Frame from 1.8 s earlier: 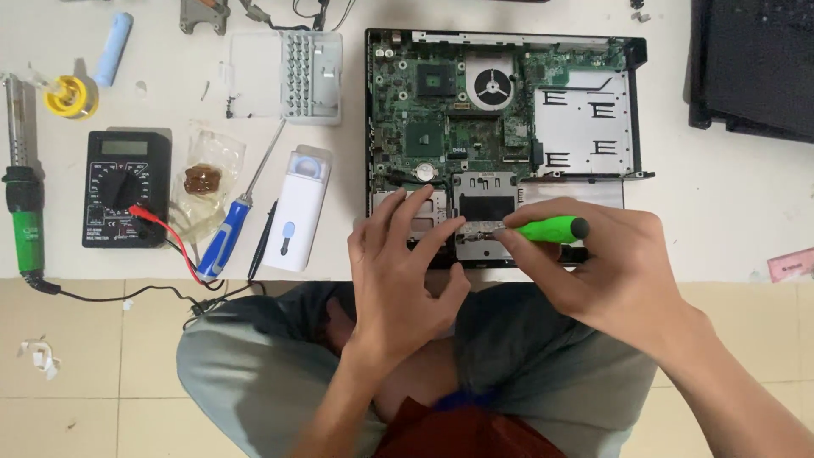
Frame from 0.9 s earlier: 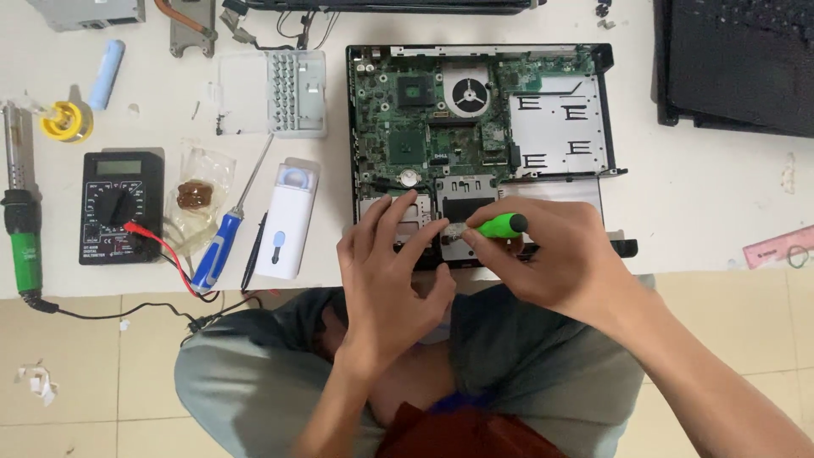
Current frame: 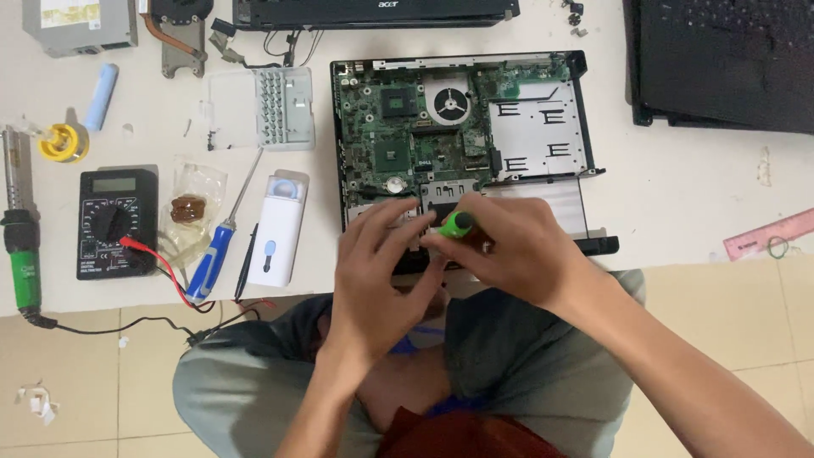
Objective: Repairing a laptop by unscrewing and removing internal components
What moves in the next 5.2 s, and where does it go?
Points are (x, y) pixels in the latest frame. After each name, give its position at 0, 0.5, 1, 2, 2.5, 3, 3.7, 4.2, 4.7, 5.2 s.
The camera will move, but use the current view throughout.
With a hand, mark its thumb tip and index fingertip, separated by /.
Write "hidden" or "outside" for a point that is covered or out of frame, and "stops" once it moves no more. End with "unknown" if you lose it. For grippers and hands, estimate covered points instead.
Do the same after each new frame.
green-handled screwdriver: (453, 226) (448, 237) hidden hidden hidden hidden hidden hidden hidden (475, 255)
left hand: (435, 252)/(433, 215) (452, 247)/(459, 224) (447, 247)/(462, 220) (450, 248)/(459, 236) (457, 254)/(456, 214) (439, 242)/(454, 216) (445, 234)/(465, 239) (461, 232)/(465, 216) (460, 241)/(470, 237) (336, 208)/(350, 194)
right hand: (433, 239)/(475, 234) (525, 232)/(449, 227) (513, 250)/(443, 246) (525, 260)/(428, 246) (527, 256)/(466, 254) (524, 244)/(459, 251) (478, 220)/(458, 215) (466, 222)/(453, 215) (468, 242)/(463, 234) (460, 267)/(457, 254)

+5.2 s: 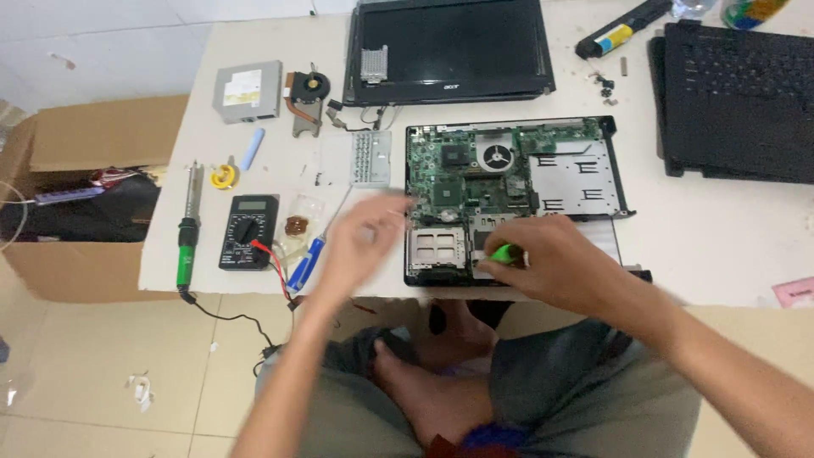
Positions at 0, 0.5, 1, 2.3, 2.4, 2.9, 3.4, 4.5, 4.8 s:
green-handled screwdriver: (501, 256) (618, 281) (597, 305) (519, 306) (522, 306) (569, 230) (520, 184) (496, 191) (486, 191)
left hand: (400, 220)/(411, 210) (306, 175)/(309, 179) (368, 184)/(375, 183) (453, 265)/(462, 256) (456, 265)/(464, 255) (459, 243)/(438, 214) (477, 240)/(434, 205) (477, 250)/(432, 208) (473, 247)/(432, 206)
right hand: (488, 264)/(487, 255) (617, 271)/(619, 279) (607, 322)/(605, 303) (535, 323)/(534, 306) (535, 318)/(534, 303) (569, 231)/(568, 227) (498, 192)/(499, 198) (475, 194)/(489, 206) (467, 196)/(484, 202)

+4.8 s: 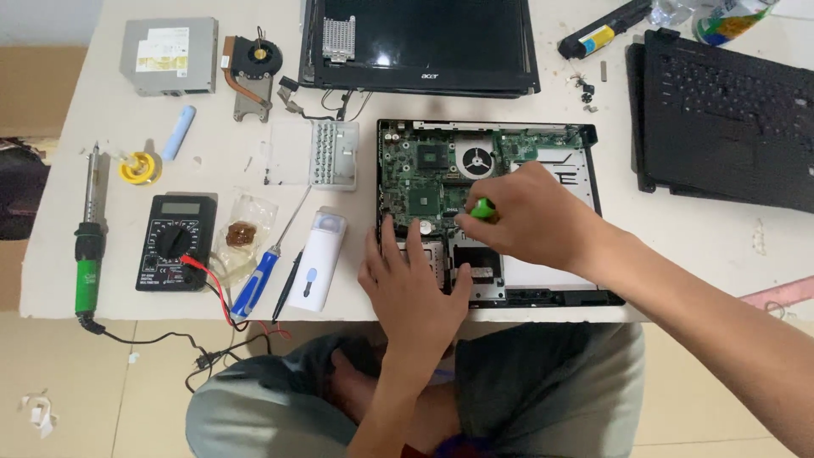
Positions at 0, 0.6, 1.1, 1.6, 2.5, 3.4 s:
green-handled screwdriver: (481, 210) (471, 225) (470, 214) (471, 214) (474, 213) (506, 225)
left hand: (459, 267)/(416, 220) (474, 229)/(468, 222) (484, 223)/(474, 215) (488, 213)/(483, 213) (492, 220)/(475, 202) (359, 208)/(382, 175)
right hand: (460, 214)/(478, 221) (482, 238)/(472, 218) (515, 211)/(496, 202) (480, 221)/(486, 200) (474, 225)/(486, 191) (485, 229)/(492, 227)

